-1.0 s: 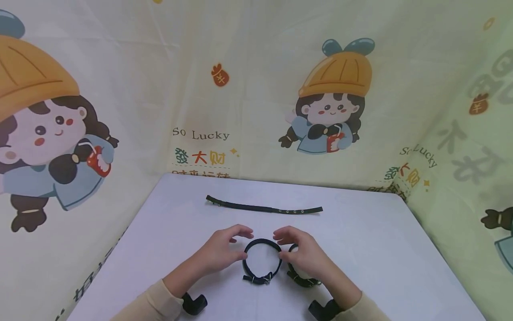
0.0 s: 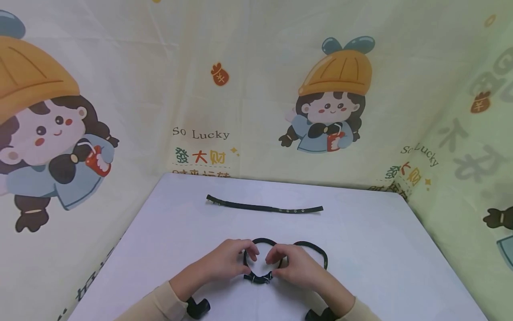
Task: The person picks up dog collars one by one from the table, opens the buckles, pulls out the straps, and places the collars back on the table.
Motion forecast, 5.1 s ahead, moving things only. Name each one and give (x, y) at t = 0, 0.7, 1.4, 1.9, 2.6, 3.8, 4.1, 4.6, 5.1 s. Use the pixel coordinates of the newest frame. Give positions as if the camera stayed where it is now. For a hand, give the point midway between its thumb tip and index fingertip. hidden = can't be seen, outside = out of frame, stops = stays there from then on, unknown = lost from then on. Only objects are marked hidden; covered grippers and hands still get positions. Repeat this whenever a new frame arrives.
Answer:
black dog collar with metal buckle: (262, 261) (263, 260) (262, 258) (262, 254) (262, 246) (262, 236) stops
left hand: (254, 268) (253, 274) (252, 268) (252, 261) (253, 250) (254, 233) (257, 235) stops
right hand: (268, 271) (268, 279) (267, 273) (268, 265) (271, 250) (269, 238) stops

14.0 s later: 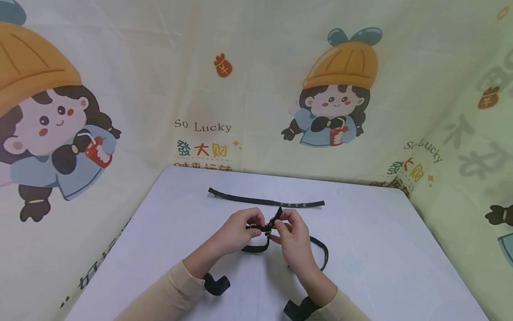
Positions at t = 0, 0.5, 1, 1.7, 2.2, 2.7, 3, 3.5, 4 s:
left hand: (262, 232) (262, 230) (259, 220) (257, 215) (256, 215) (253, 213) (252, 214) (256, 226) (263, 232)
right hand: (276, 220) (276, 219) (269, 219) (270, 222) (271, 223) (275, 224) (276, 224) (272, 231) (265, 231)

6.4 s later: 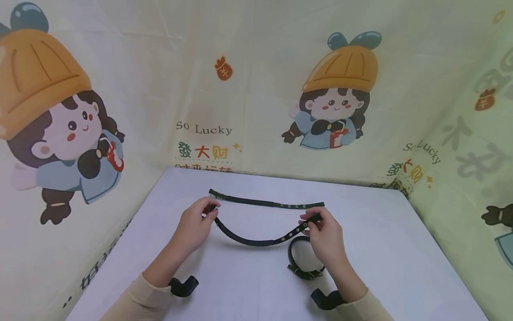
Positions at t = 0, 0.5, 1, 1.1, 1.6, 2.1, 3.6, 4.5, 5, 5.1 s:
black dog collar with metal buckle: (260, 243) (265, 232) (266, 221) (266, 218) stops
left hand: (217, 210) (208, 210) (207, 210) (207, 209) (209, 204) (210, 204) (208, 199) (256, 221) (274, 238) (278, 242)
right hand: (309, 220) (318, 219) (322, 218) (323, 218) (320, 216) (320, 218) (340, 220) (326, 233) (318, 250) (317, 254)

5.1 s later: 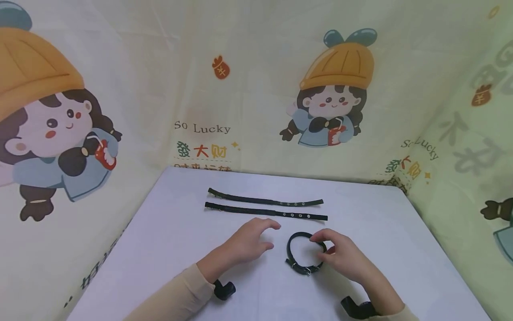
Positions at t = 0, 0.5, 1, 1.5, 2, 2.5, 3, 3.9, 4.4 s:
black dog collar with metal buckle: (306, 253) (306, 253) (307, 253) (306, 252) (303, 250) (301, 247) (298, 245) (294, 242) (293, 243)
left hand: (277, 239) (291, 250) (295, 256) (297, 258) (296, 256) (294, 254) (292, 251) (291, 241) (293, 243)
right hand: (315, 250) (310, 264) (311, 276) (310, 273) (309, 264) (307, 259) (305, 252) (298, 245) (298, 244)

